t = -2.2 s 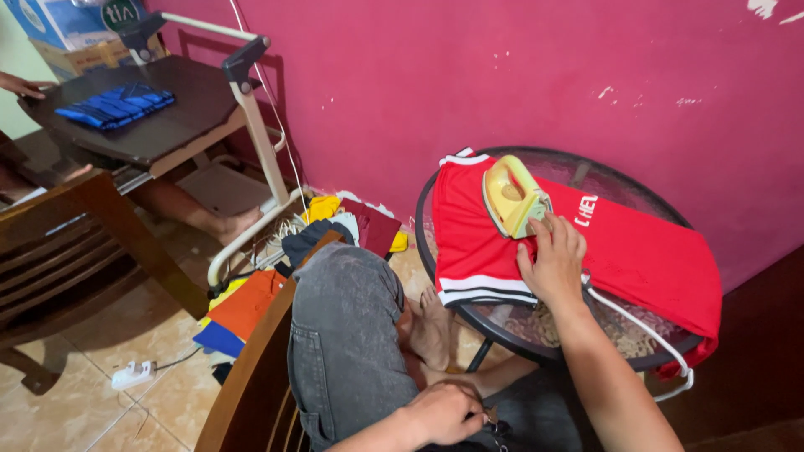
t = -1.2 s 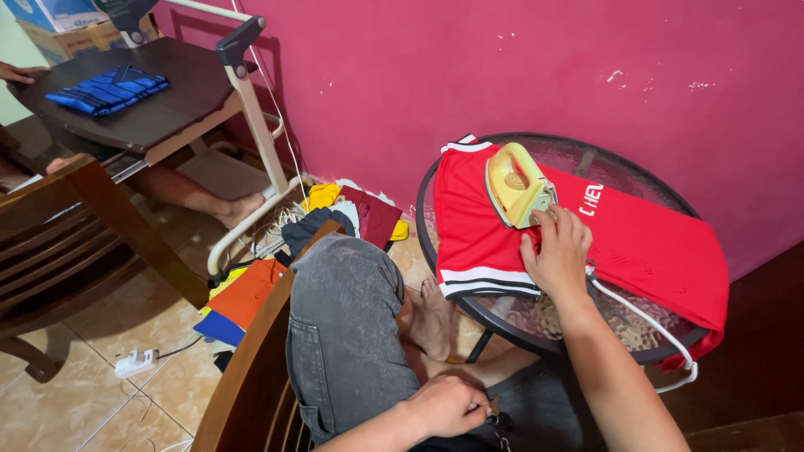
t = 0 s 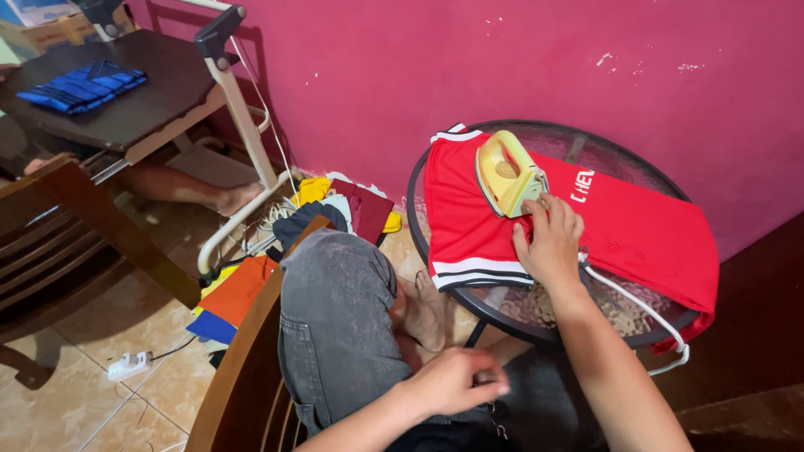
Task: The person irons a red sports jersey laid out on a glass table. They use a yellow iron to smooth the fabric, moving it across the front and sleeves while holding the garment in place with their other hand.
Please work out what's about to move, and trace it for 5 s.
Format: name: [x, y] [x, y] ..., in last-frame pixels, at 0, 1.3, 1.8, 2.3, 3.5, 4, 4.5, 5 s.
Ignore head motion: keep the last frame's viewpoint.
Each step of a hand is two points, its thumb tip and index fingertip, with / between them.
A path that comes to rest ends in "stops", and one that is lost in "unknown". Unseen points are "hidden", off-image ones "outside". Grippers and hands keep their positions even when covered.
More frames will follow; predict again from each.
yellow iron: [509, 175] [509, 175] [509, 175] [509, 175] [509, 175] [509, 175] [509, 175] [496, 187]
red sports jersey: [569, 226] [569, 226] [569, 226] [569, 226] [552, 230] [549, 227] [550, 240] [556, 243]
left hand: [504, 390]/[507, 389] [482, 333]/[481, 337] unknown
right hand: [519, 225]/[528, 204] [527, 224]/[535, 203] [524, 227]/[532, 203] [525, 232]/[527, 214] [515, 288]/[511, 284] [512, 289]/[515, 272] [526, 207]/[534, 188] [513, 189]/[520, 169]

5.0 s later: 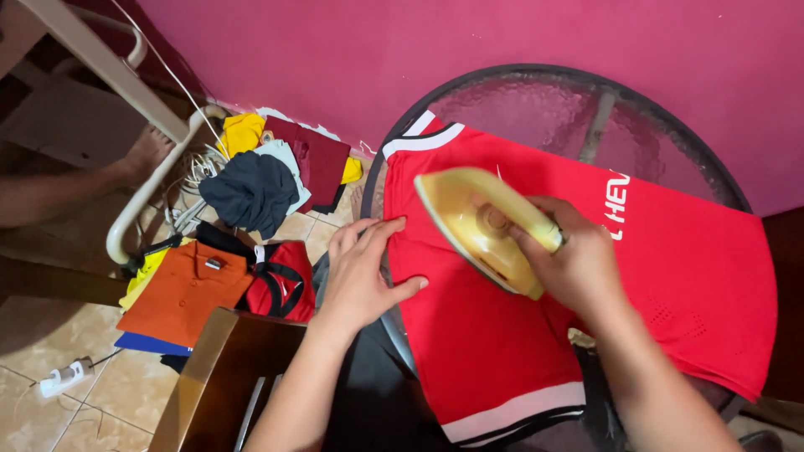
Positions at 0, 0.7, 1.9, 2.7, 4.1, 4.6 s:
yellow iron: [490, 230] [511, 221] [527, 225] [573, 195] [546, 204] [553, 201]
left hand: [421, 289]/[405, 223] [413, 211]/[393, 177] [403, 162]/[405, 138] [396, 161]/[405, 132] [444, 237]/[433, 166] [442, 211]/[429, 166]
right hand: [517, 237]/[528, 198] [536, 230]/[547, 197] [562, 240]/[570, 210] [595, 204]/[618, 191] [575, 210]/[595, 198] [584, 206]/[605, 195]

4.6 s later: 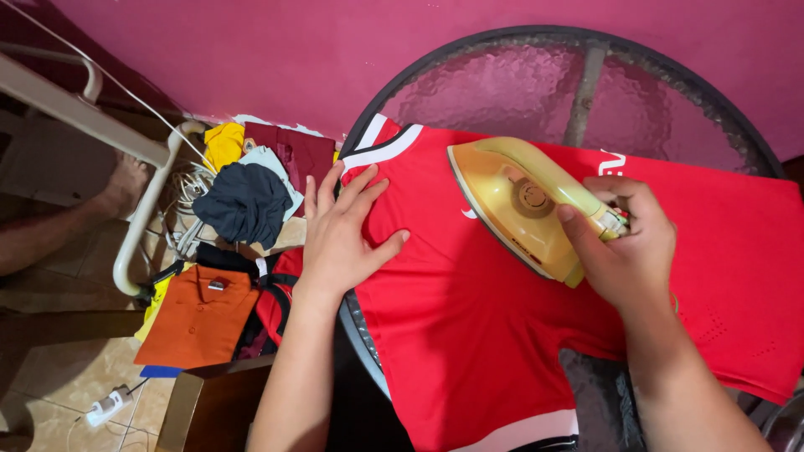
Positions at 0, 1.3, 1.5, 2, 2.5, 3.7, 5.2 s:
left hand: [406, 231]/[386, 180] [390, 222]/[380, 181] stops
right hand: [566, 206]/[590, 188] [558, 210]/[571, 185] [557, 211]/[570, 185] [641, 204]/[665, 157] [577, 248]/[638, 157] [573, 222]/[614, 195] [552, 238]/[577, 193]

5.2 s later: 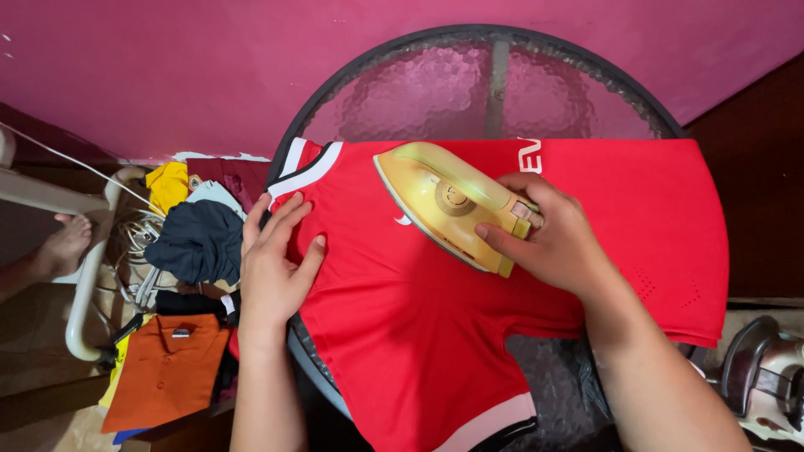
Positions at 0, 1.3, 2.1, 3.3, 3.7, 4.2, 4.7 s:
right hand: [480, 230]/[496, 183] [476, 230]/[490, 182] [476, 231]/[485, 187] [479, 234]/[492, 186] [509, 214]/[521, 164] outside outside

